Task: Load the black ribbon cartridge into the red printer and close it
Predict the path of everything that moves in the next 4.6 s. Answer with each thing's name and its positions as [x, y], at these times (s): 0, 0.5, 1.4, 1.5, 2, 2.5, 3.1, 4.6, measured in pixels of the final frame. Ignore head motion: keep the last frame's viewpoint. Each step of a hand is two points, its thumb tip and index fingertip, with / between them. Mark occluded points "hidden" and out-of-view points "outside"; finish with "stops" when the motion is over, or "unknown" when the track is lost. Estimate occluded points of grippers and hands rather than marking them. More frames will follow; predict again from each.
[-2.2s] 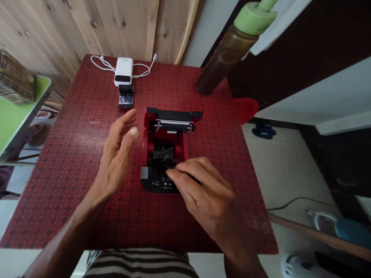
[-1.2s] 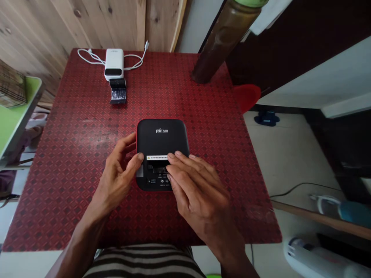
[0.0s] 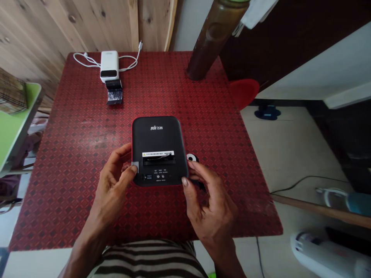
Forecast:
black ribbon roll with white core: hidden [156, 147] [150, 144] [150, 144] [175, 135] [195, 126] [187, 130] [187, 130]
black ribbon roll with white core: [192, 160] [192, 160] [192, 160] [192, 160] [192, 160] [192, 160] [191, 161] [146, 143]
left hand: [138, 161]/[136, 145] [140, 160]/[137, 145] [123, 156]/[130, 149] [124, 155]/[131, 150] [127, 155]/[132, 150] [129, 155]/[133, 150] [130, 156]/[134, 151] [130, 159]/[135, 153]
right hand: [186, 178]/[188, 163] [186, 179]/[191, 163] [156, 137]/[148, 139] [157, 137]/[150, 137] [180, 142]/[175, 137] [186, 130]/[192, 127] [200, 160]/[195, 154] [158, 142]/[154, 146]

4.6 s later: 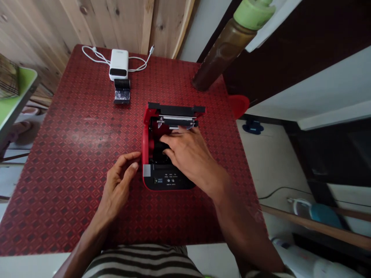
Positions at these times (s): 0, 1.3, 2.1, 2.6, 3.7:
left hand: [138, 160]/[141, 155] [135, 155]/[136, 150] [154, 147]/[142, 128] [154, 153]/[148, 134] [149, 163]/[145, 142]
right hand: [164, 146]/[160, 149] [176, 151]/[170, 158] [182, 171]/[174, 172] [182, 172]/[171, 170] [193, 185]/[190, 167]

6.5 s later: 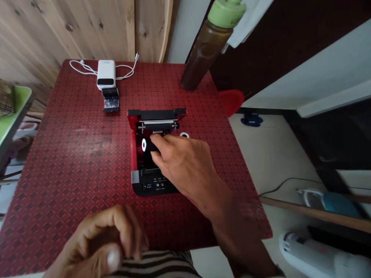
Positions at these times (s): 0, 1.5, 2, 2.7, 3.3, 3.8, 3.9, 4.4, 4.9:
black ribbon roll with white core: [184, 136] [181, 139] [208, 133] [152, 150] [153, 150] [152, 153] [153, 152] [155, 156] hidden
black ribbon roll with white core: [150, 144] [187, 162] stops
right hand: [160, 148]/[153, 146] [188, 147]/[184, 137] [198, 140]/[198, 128] [161, 153]/[154, 154] [156, 148]/[148, 149] [159, 161]/[153, 168] [159, 158]/[156, 166] [173, 173]/[162, 174] [173, 176]/[162, 175]

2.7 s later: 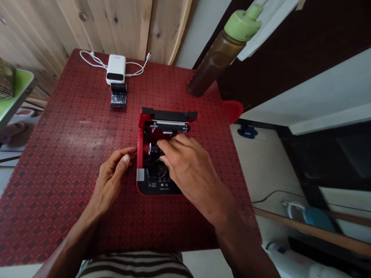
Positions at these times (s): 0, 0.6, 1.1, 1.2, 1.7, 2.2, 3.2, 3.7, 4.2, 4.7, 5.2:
left hand: [131, 152]/[137, 153] [129, 151]/[137, 153] [130, 152]/[137, 152] [128, 150]/[134, 149] [138, 120]/[148, 118] [149, 154]/[142, 135] [144, 168]/[139, 146] [144, 166]/[140, 147] [144, 166]/[140, 147] [142, 169]/[138, 147] [142, 170]/[139, 149]
right hand: [166, 153]/[159, 154] [161, 148]/[152, 148] [165, 161]/[158, 167] [165, 158]/[162, 166] [178, 174]/[168, 174] [178, 177]/[169, 175] [180, 194]/[198, 173] [177, 193]/[199, 172] [176, 192]/[198, 173] [192, 182]/[193, 169] [157, 148]/[148, 147]

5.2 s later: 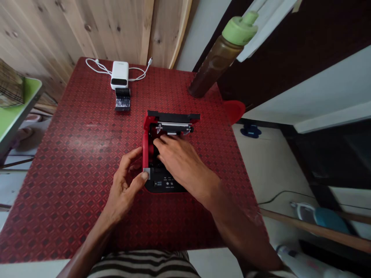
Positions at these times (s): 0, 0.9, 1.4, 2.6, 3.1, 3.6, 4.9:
black ribbon roll with white core: [158, 151] [252, 123] [191, 139] [188, 135] stops
black ribbon roll with white core: [196, 163] [196, 163] [196, 163] [207, 161] [160, 150] [162, 151] hidden
left hand: [149, 169]/[145, 150] [147, 169]/[142, 148] [146, 168]/[142, 148] [149, 168]/[144, 148] [149, 169]/[145, 151] [149, 169]/[145, 151] [155, 155]/[144, 134]
right hand: [161, 149]/[153, 148] [233, 124]/[246, 123] [182, 143]/[185, 139] [200, 166]/[194, 154] [164, 148]/[160, 153] [171, 154]/[160, 161] [182, 171]/[173, 173]

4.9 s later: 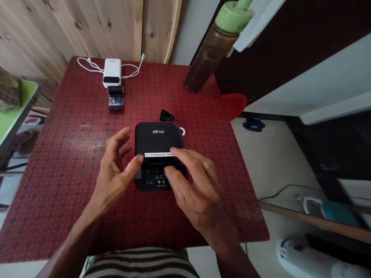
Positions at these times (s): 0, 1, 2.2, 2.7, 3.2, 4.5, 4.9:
black ribbon roll with white core: hidden hidden [155, 145] [155, 145] [152, 144] [207, 159] [187, 172]
left hand: [145, 153]/[135, 133] [139, 167]/[137, 147] [140, 167]/[138, 146] [136, 171]/[133, 150] [128, 174]/[131, 154] stops
right hand: [173, 168]/[164, 171] [172, 186]/[188, 162] [163, 188]/[179, 162] [171, 193]/[178, 165] [162, 147]/[163, 141] [197, 165]/[199, 158] [186, 178]/[179, 168]

